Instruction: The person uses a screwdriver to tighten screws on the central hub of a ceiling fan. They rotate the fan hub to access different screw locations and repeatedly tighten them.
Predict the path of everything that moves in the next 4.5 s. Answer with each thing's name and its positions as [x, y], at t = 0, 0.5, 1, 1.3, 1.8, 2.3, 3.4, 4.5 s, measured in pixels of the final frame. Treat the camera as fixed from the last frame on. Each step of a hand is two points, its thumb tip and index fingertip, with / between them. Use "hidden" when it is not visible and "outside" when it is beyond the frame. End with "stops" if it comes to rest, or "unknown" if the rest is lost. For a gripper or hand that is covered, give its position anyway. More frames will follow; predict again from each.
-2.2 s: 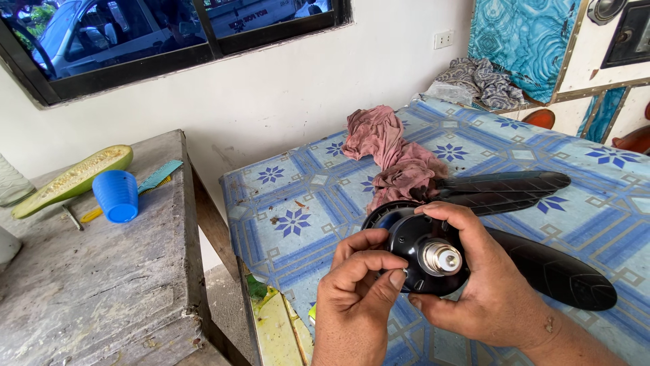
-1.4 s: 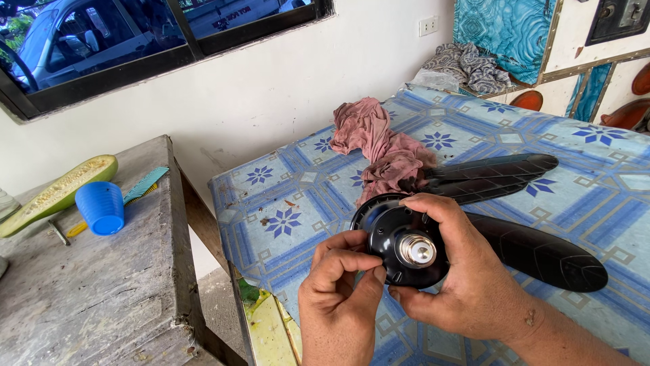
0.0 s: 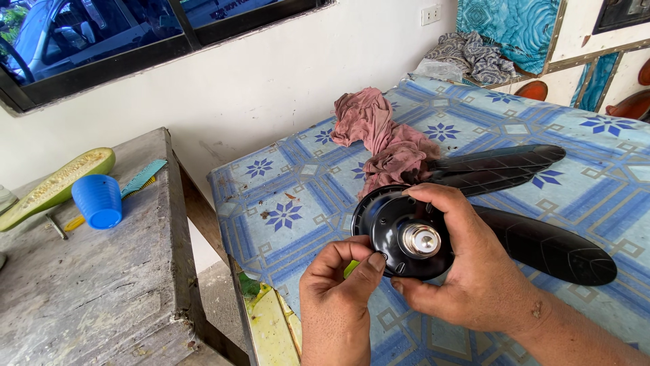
green and black screwdriver: [350, 269] [350, 269] [336, 263] [313, 235] [217, 277] outside [239, 353] [280, 290]
left hand: [379, 259]/[376, 256] [344, 273]/[325, 244] [346, 272]/[320, 248] [326, 234]/[311, 226] [233, 263]/[207, 244] [177, 360]/[169, 273] [291, 341]/[257, 265] [312, 276]/[270, 164]
right hand: [403, 284]/[413, 189] [403, 280]/[416, 187] [402, 279]/[418, 190] [398, 274]/[418, 188] [399, 273]/[417, 190] [393, 270]/[413, 189] stops

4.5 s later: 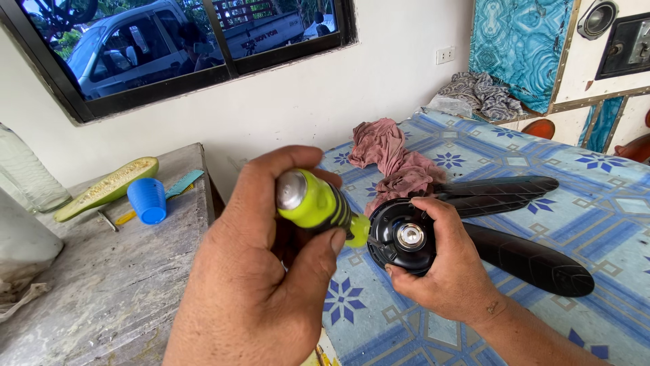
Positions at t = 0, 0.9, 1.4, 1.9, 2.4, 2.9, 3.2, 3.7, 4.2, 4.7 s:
green and black screwdriver: [330, 209] [333, 207] [353, 258] [357, 264] [333, 215] [338, 208] [329, 201] [331, 212] [344, 220] [368, 223]
left hand: [335, 238]/[314, 163] [329, 209]/[288, 200] [369, 285]/[343, 227] [380, 299]/[362, 230] [365, 232]/[321, 209] [364, 226]/[322, 211] [351, 210]/[305, 198] [343, 217]/[310, 207] [358, 241]/[328, 201] [331, 223]/[317, 226]

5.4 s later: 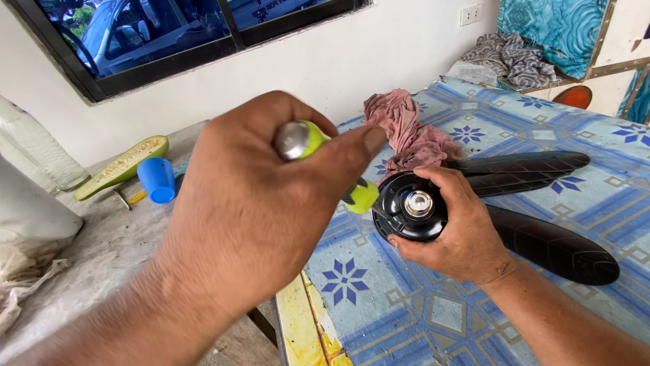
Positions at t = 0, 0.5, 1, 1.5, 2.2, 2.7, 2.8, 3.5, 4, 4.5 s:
green and black screwdriver: [330, 165] [350, 151] [312, 193] [295, 194] [294, 218] [288, 205] [281, 206] [274, 234] [279, 242] [292, 226]
left hand: [378, 140]/[335, 160] [365, 194]/[357, 150] [356, 192]/[332, 186] [338, 198]/[310, 178] [332, 206]/[319, 200] [334, 209]/[305, 178] [321, 221]/[291, 187] [298, 233]/[279, 219] [308, 244]/[276, 221] [321, 237]/[303, 206]
right hand: [394, 241]/[418, 171] [395, 242]/[418, 171] [394, 241]/[416, 172] [395, 246]/[411, 175] [395, 245]/[413, 174] [395, 246]/[411, 177] [395, 246]/[410, 177] [384, 254]/[421, 175] [383, 254]/[421, 177] [387, 249]/[420, 176]

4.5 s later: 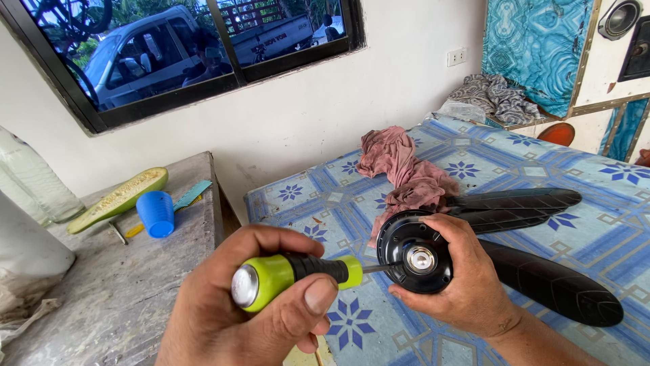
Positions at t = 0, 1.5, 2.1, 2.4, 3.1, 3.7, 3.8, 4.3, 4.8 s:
black round fan hub with silver screw base: [414, 253] [413, 253] [414, 253] [417, 255] [420, 242] [428, 243] [436, 237] [447, 227] [448, 225]
green and black screwdriver: [303, 276] [320, 297] [332, 288] [329, 329] [272, 287] [379, 292] [385, 292] [395, 278] [395, 278]
left hand: [333, 289]/[312, 254] [364, 299]/[335, 275] [372, 292]/[338, 306] [369, 332]/[350, 294] [305, 291]/[289, 251] [387, 320]/[382, 279] [392, 325]/[385, 279] [443, 269]/[439, 272] [470, 306]/[482, 295]
right hand: [393, 291]/[424, 218] [392, 288]/[425, 218] [396, 286]/[422, 219] [396, 286]/[424, 218] [401, 276]/[440, 207] [423, 273]/[446, 199] [428, 264]/[459, 188] [432, 252]/[469, 191] [435, 253]/[473, 186]

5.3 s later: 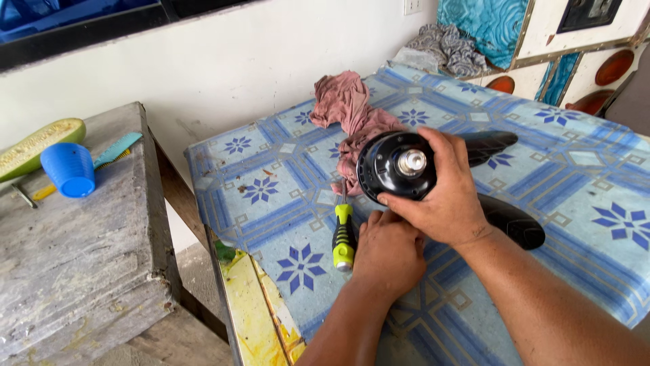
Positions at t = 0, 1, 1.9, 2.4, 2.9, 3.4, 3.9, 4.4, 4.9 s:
black round fan hub with silver screw base: [398, 168] [387, 178] stops
left hand: [416, 243]/[417, 238] [394, 220]/[391, 218] [393, 216]/[390, 209] [394, 216]/[391, 211] [392, 216]/[391, 209] [390, 218]/[387, 211] [388, 218]/[387, 214] [390, 220]/[391, 211] [395, 223]/[395, 206]
right hand: [384, 199]/[422, 127] [379, 211]/[401, 150] [382, 205]/[406, 144] [376, 208]/[407, 146] [381, 204]/[410, 142] stops

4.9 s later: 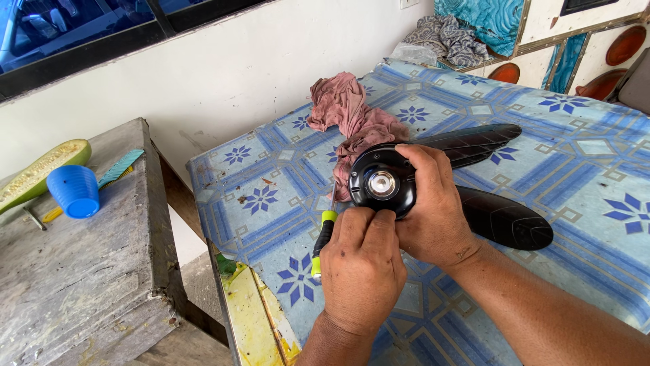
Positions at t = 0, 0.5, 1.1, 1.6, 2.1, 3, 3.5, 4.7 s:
green and black screwdriver: [324, 237] [324, 237] [324, 233] [324, 230] [311, 232] [237, 253] [243, 270] [240, 270]
left hand: [392, 230]/[390, 212] [387, 234]/[389, 214] [342, 217]/[339, 199] [339, 260]/[324, 227] [340, 198]/[301, 193] [282, 206]/[218, 208] [306, 226]/[241, 215] [302, 232]/[237, 222]
right hand: [377, 206]/[403, 146] [382, 206]/[406, 143] [358, 217]/[393, 151] [359, 222]/[396, 151] [360, 213]/[399, 149] [355, 222]/[391, 152] stops

